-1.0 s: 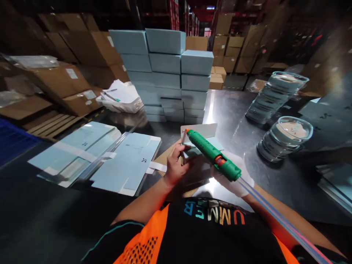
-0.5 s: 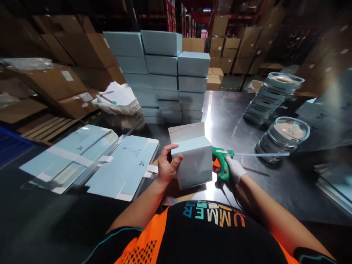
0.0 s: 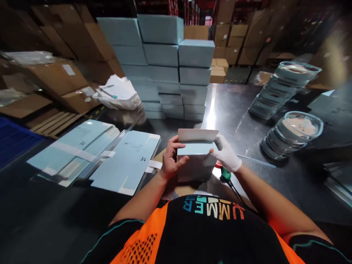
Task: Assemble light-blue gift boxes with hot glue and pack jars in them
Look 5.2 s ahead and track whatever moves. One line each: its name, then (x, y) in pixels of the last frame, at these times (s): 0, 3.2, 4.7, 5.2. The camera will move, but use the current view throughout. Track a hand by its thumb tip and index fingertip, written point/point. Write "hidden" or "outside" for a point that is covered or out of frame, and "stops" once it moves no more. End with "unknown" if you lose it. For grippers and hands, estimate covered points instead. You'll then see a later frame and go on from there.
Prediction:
green hot glue gun: (225, 175) (225, 175) hidden (243, 143)
light-blue gift box: (196, 155) (194, 35) stops
light-blue gift box: (128, 161) (206, 148) (203, 166) (207, 168)
left hand: (188, 158)/(183, 148) (192, 162)/(178, 136) (196, 154)/(185, 140) (193, 151)/(182, 139)
right hand: (204, 144)/(204, 137) (217, 143)/(206, 130) unknown

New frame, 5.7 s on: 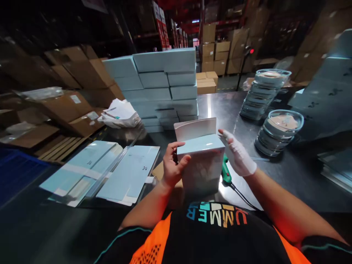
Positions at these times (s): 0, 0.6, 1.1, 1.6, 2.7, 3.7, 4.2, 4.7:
green hot glue gun: (225, 170) (225, 170) (225, 170) (225, 170) hidden (222, 154) (220, 159) (220, 165)
light-blue gift box: (200, 160) (196, 162) (201, 161) (249, 120) (198, 167) (190, 163) (194, 161) (193, 161)
round glass jar with lid: (284, 123) (284, 123) (284, 123) (279, 127) (198, 164) hidden hidden hidden
left hand: (190, 156)/(182, 145) (190, 166)/(189, 157) (192, 161)/(194, 140) (232, 142)/(234, 141) (190, 181)/(185, 163) (180, 160)/(177, 153) (192, 161)/(184, 154) (187, 159)/(180, 152)
right hand: (220, 139)/(214, 138) (210, 161)/(204, 158) unknown

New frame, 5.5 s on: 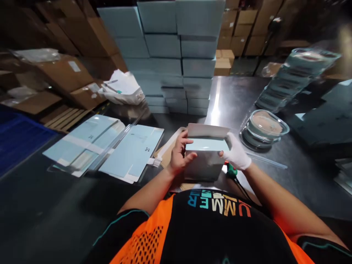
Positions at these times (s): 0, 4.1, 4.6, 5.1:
green hot glue gun: (231, 171) (265, 142) (247, 151) (235, 157)
light-blue gift box: (206, 153) (226, 104) stops
light-blue gift box: (134, 151) (208, 154) (208, 151) (212, 153)
left hand: (196, 155)/(189, 143) (199, 142)/(191, 132) (204, 143)/(194, 133) (197, 140)/(191, 131)
right hand: (213, 150)/(215, 137) (243, 156)/(241, 150) unknown

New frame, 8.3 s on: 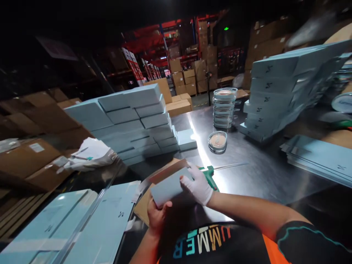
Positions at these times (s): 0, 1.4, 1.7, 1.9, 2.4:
green hot glue gun: (208, 175) hidden hidden (202, 173) (204, 191)

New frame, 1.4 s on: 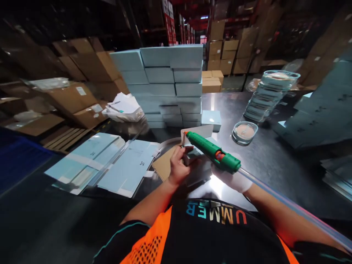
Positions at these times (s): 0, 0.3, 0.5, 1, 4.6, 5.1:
green hot glue gun: hidden hidden (223, 158) (225, 175) (247, 132) (218, 149)
light-blue gift box: (197, 155) (196, 155) (194, 158) (197, 159) (218, 110) (218, 110)
light-blue gift box: (131, 166) (131, 166) (131, 166) (131, 166) (197, 149) (203, 148)
left hand: (199, 158)/(192, 149) (193, 155)/(186, 147) (188, 153)/(182, 146) (192, 164)/(187, 153) (187, 145)/(180, 136) (202, 151)/(192, 141)

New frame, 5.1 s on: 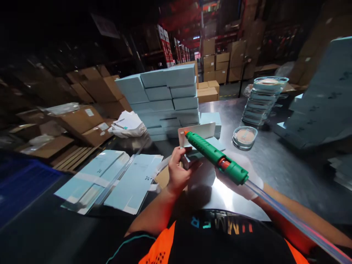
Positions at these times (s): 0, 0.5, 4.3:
green hot glue gun: (216, 157) (226, 166) hidden
light-blue gift box: (199, 158) (198, 164) (200, 166)
left hand: (200, 160)/(190, 151) (185, 154)/(180, 146) (192, 170)/(186, 159)
right hand: (217, 167)/(220, 167) (222, 155)/(228, 163) unknown

